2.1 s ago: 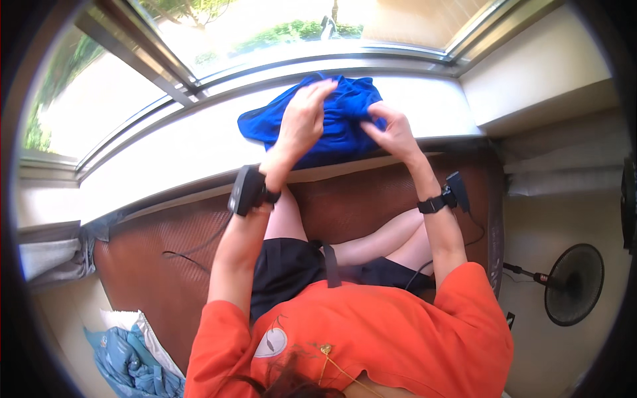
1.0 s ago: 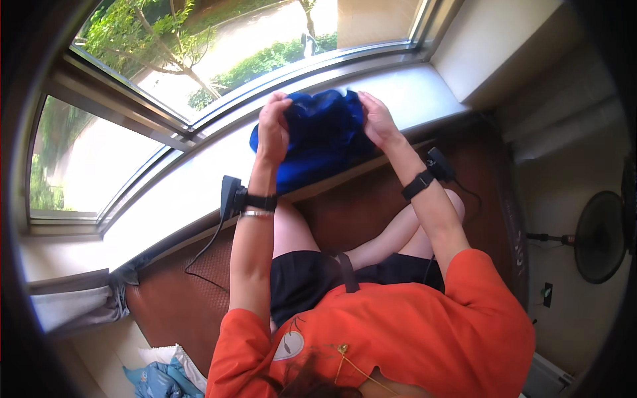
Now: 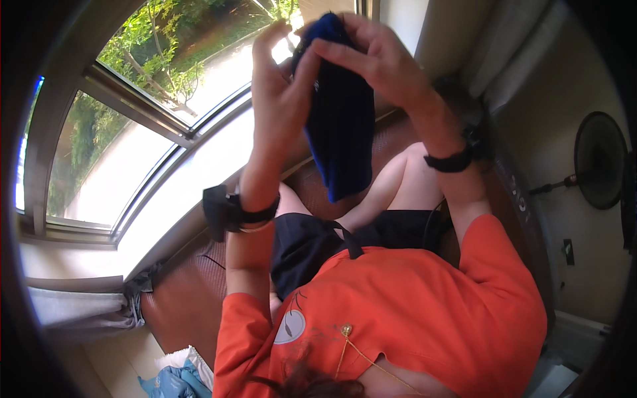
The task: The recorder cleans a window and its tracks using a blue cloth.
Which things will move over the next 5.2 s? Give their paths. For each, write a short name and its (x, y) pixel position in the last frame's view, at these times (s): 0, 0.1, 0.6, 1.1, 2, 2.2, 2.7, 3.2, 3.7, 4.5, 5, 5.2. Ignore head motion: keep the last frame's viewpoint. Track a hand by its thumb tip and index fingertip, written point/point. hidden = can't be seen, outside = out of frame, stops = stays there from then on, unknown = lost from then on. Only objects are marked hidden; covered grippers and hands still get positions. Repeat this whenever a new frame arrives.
blue cloth: (340, 114) (339, 112) (248, 79) (261, 69) (277, 111) (278, 100) (265, 93) (215, 52) (151, 29) (210, 20) (137, 41) (145, 67)
left hand: (314, 50)/(295, 29) (306, 36)/(312, 25) outside (121, 43)/(122, 37) (213, 130)/(218, 130) (218, 108)/(210, 104) (240, 126)/(239, 122) (164, 72)/(166, 67) (139, 50)/(124, 39) (211, 36)/(207, 22) (140, 53)/(128, 46) (151, 73)/(133, 65)
right hand: (320, 48)/(310, 41) (311, 33)/(303, 20) (316, 111)/(310, 108) (347, 32)/(340, 30) (330, 88)/(325, 91) (319, 63)/(317, 55) (314, 86)/(314, 85) (252, 8)/(251, 15) (152, 48)/(144, 27) (230, 23)/(215, 14) (159, 41)/(141, 36) (166, 65)/(150, 62)

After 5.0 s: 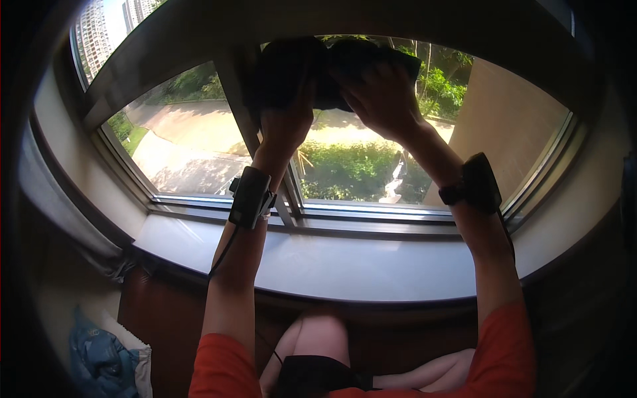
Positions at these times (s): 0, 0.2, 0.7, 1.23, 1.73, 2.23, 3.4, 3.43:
blue cloth: (328, 72) (314, 110) (327, 135) (390, 181) (432, 137) (491, 89) (503, 181) (502, 190)
left hand: (321, 91)/(313, 66) (314, 121)/(302, 95) (331, 145)/(321, 117) (382, 195)/(393, 172) (426, 158)/(425, 131) (479, 119)/(479, 86) (498, 190)/(508, 181) (494, 196)/(503, 187)
right hand: (350, 96)/(336, 71) (335, 129)/(322, 110) (341, 159)/(333, 141) (400, 196)/(390, 184) (436, 156)/(441, 136) (492, 117)/(502, 95) (506, 186)/(519, 171) (501, 194)/(514, 179)

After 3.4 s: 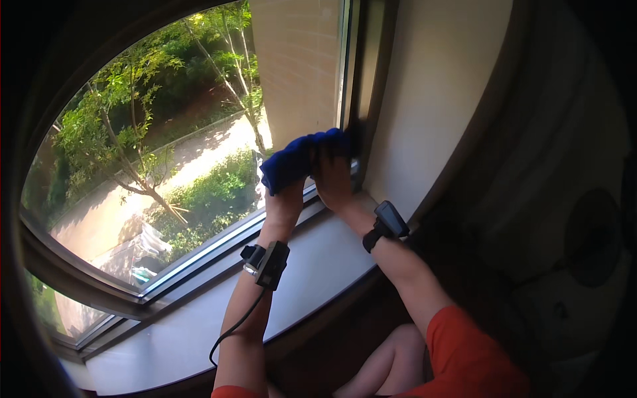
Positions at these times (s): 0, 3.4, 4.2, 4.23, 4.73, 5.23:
blue cloth: (307, 156) (315, 192) (123, 262) (126, 263) (162, 295) (263, 371)
left hand: (298, 170)/(303, 153) (325, 224)/(310, 198) (156, 291)/(140, 283) (159, 293)/(146, 285) (193, 316)/(160, 303) outside
right hand: (312, 160)/(317, 133) (338, 199)/(323, 190) (141, 281)/(126, 282) (145, 284)/(131, 285) (182, 291)/(161, 286) (258, 388)/(246, 355)

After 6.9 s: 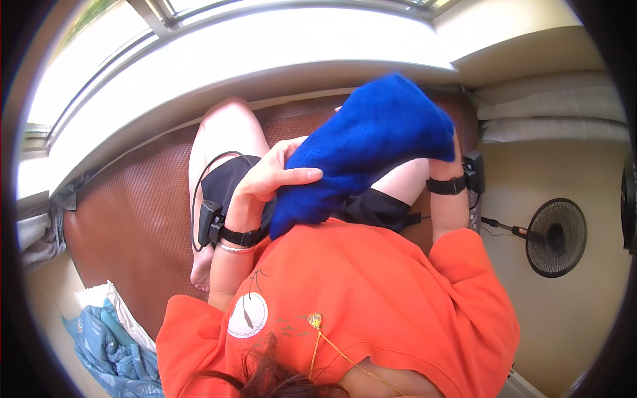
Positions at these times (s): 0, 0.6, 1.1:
blue cloth: (363, 144) (356, 125) (279, 111)
left hand: (320, 176)/(334, 139) (314, 139)/(326, 140) (256, 96)/(280, 89)
right hand: (410, 113)/(407, 93) (391, 108)/(386, 88) (421, 129)/(422, 118)

